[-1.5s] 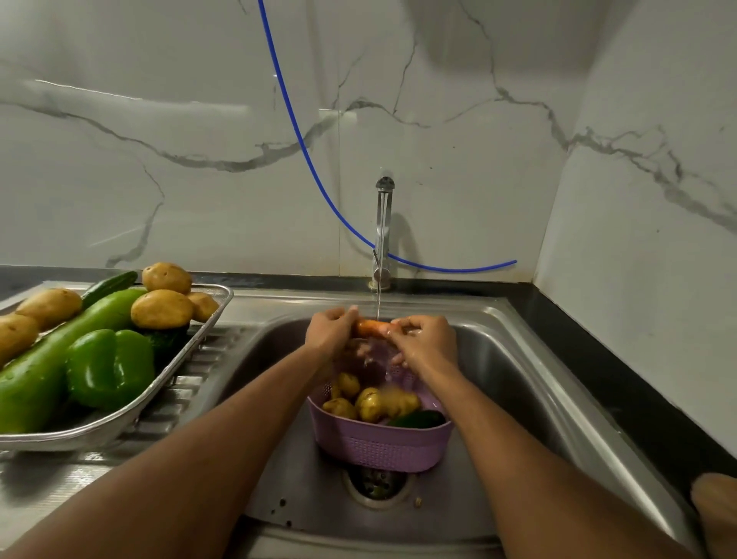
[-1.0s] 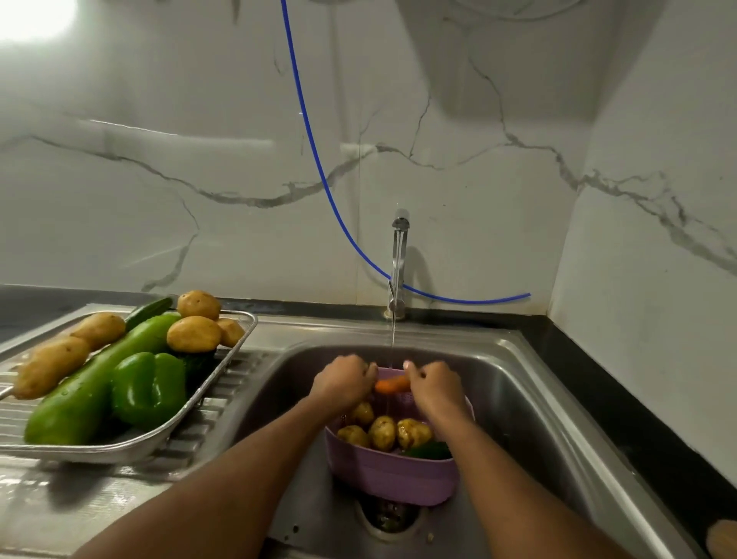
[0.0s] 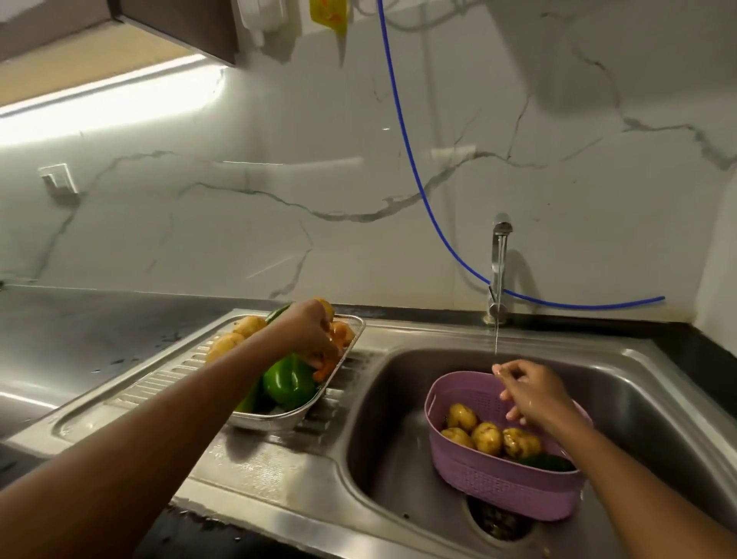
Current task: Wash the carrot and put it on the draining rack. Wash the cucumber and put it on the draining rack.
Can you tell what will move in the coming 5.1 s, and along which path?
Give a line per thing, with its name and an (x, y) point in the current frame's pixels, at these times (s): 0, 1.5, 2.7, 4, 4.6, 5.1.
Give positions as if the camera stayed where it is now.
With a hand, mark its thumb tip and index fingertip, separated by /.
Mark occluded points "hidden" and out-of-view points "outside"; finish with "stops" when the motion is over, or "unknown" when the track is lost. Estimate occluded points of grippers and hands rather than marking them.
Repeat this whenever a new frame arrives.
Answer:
small orange carrot: (330, 352) (326, 368) stops
long dark green cucumber: (545, 462) hidden (509, 395) (511, 385) (508, 384) (496, 371)
left hand: (337, 355)/(328, 335) (491, 447)/(494, 446) (489, 330)/(506, 339) (487, 330)/(508, 342) (515, 348)/(490, 325) (489, 342)/(514, 353)
right hand: (497, 368)/(499, 374) (531, 466)/(523, 455) (488, 423)/(493, 417) (523, 350)/(500, 385) (516, 355)/(492, 382) (498, 343)/(494, 329)

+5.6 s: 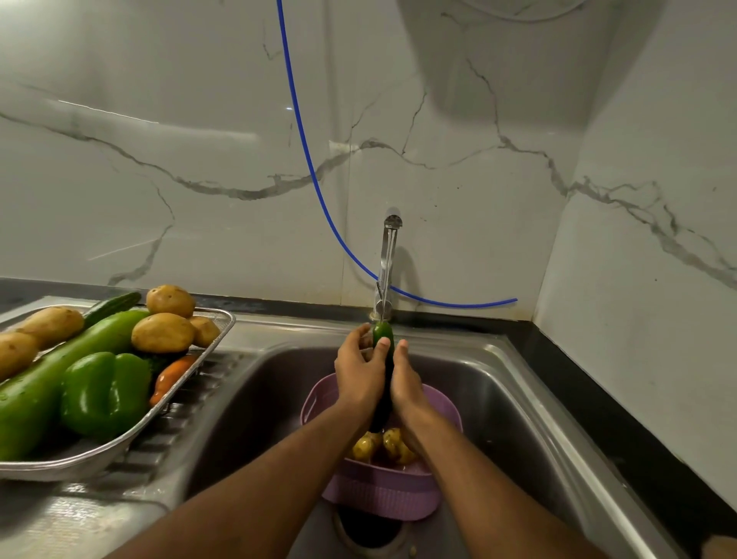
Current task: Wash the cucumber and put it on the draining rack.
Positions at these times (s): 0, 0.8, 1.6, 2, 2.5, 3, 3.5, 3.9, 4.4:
long dark green cucumber: (382, 371) (381, 396) (366, 352) (380, 341) (364, 335) (368, 341) (369, 350) (373, 339) (390, 369)
left hand: (382, 341)/(374, 324) (369, 351)/(384, 364) (351, 313)/(358, 313) (367, 306)/(366, 298) (353, 308)/(332, 298) (369, 318)/(346, 299) (364, 318)/(347, 304) (369, 318)/(352, 305) (391, 335)/(387, 321)
right hand: (402, 346)/(365, 361) (385, 356)/(387, 344) (381, 353)/(357, 371) (395, 354)/(365, 377) (395, 338)/(378, 360) (395, 348)/(374, 374) (385, 360)/(360, 388) (398, 337)/(387, 362) (397, 344)/(374, 374)

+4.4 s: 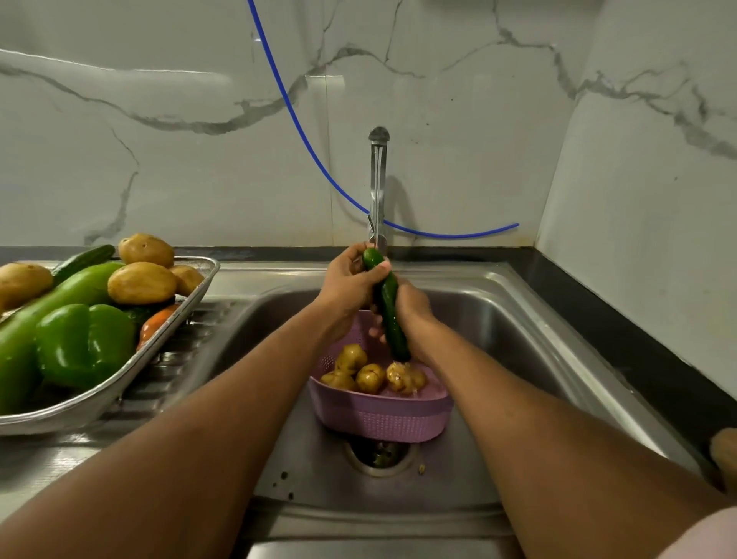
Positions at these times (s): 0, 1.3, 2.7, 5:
left hand: (387, 267)/(382, 254) (368, 247)/(397, 255) (377, 246)/(390, 258) (378, 264)/(374, 248)
right hand: (394, 278)/(372, 310) (406, 279)/(384, 309) (387, 275)/(365, 308) (373, 276)/(358, 286)

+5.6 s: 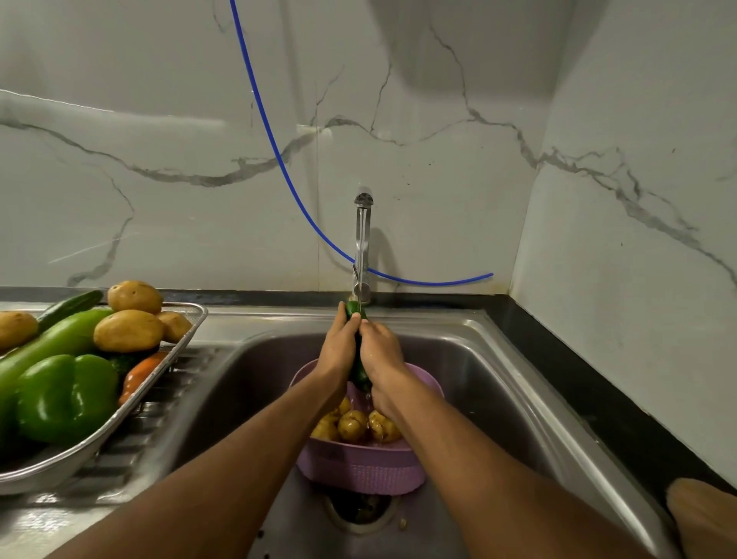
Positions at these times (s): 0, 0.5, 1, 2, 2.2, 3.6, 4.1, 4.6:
long dark green cucumber: (358, 348) (344, 328) (346, 336) (338, 322) (338, 323) (357, 351) (371, 347) (371, 347)
left hand: (353, 317)/(345, 302) (341, 318)/(329, 300) (359, 332)/(310, 300) (352, 313)/(299, 295) (346, 316)/(297, 296) (354, 291)/(367, 298) (370, 314)/(358, 288) (354, 302)/(352, 313)
right hand: (358, 321)/(350, 325) (349, 322)/(339, 329) (375, 329)/(361, 342) (375, 311)/(364, 342) (372, 316)/(362, 343) unknown

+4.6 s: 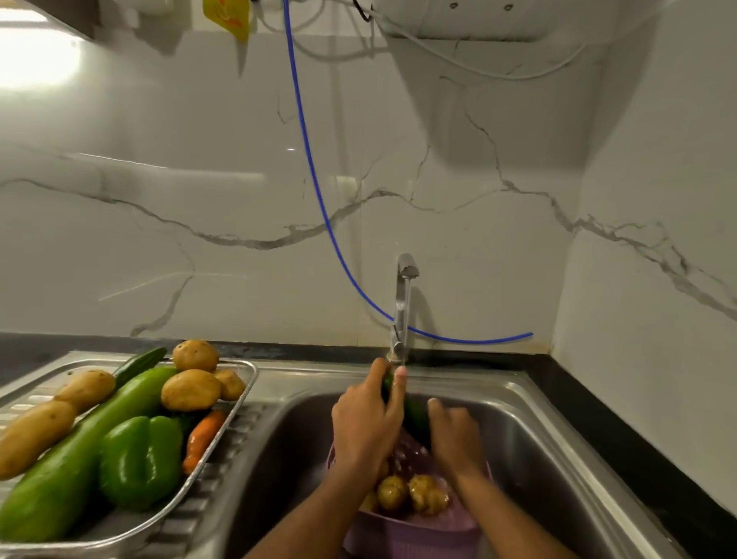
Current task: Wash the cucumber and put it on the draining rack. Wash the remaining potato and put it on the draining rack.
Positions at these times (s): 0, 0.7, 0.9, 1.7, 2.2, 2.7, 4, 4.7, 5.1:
long dark green cucumber: (412, 413) (427, 436) (435, 451) (213, 384) (195, 434) (200, 420) stops
yellow-brown potato: (360, 500) (360, 500) (360, 500) (360, 500) (360, 500) hidden (388, 441) (394, 416) (390, 431)
left hand: (399, 372)/(395, 380) (404, 412)/(391, 434) (429, 463)/(426, 442) (253, 374)/(218, 371) (241, 374)/(225, 362) (377, 509)/(369, 513) (395, 469)/(390, 415) (405, 434)/(390, 391) (405, 458)/(389, 414)
right hand: (435, 396)/(424, 436) (446, 404)/(451, 436) (435, 411)/(441, 443) (471, 385)/(452, 406) (448, 402)/(438, 419) (398, 512)/(402, 512) (387, 421)/(391, 420) (395, 393)/(405, 391) (393, 420)/(394, 404)

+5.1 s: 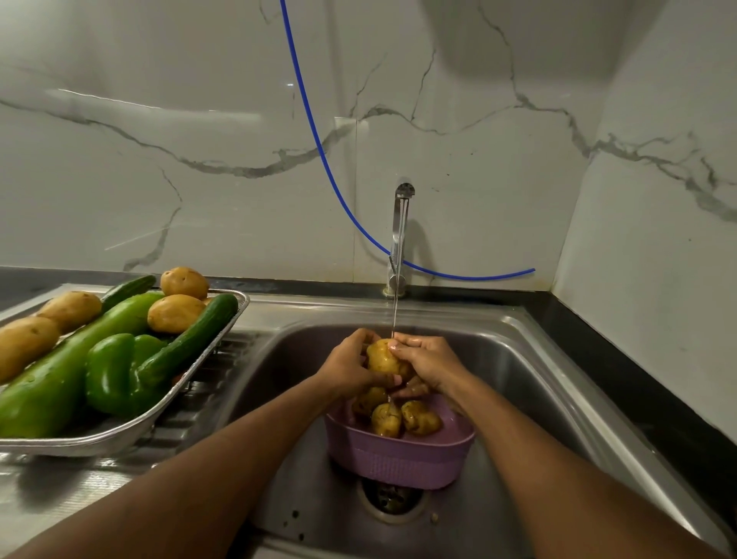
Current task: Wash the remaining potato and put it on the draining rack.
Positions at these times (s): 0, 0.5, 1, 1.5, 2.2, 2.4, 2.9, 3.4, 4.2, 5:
left hand: (399, 382)/(384, 342) (395, 373)/(382, 324) (401, 376)/(390, 325) (397, 363)/(390, 331) (405, 366)/(399, 328) (403, 366)/(396, 331) (401, 361)/(391, 332) (400, 355)/(391, 341) (408, 374)/(399, 338) (398, 360)/(390, 353)
right hand: (388, 347)/(389, 333) (387, 330)/(386, 327) (396, 322)/(397, 336) (377, 324)/(383, 330) (393, 322)/(394, 337) (393, 326)/(391, 337) (399, 328)/(394, 333) (397, 326)/(394, 341) (391, 323)/(399, 346) (378, 334)/(396, 327)

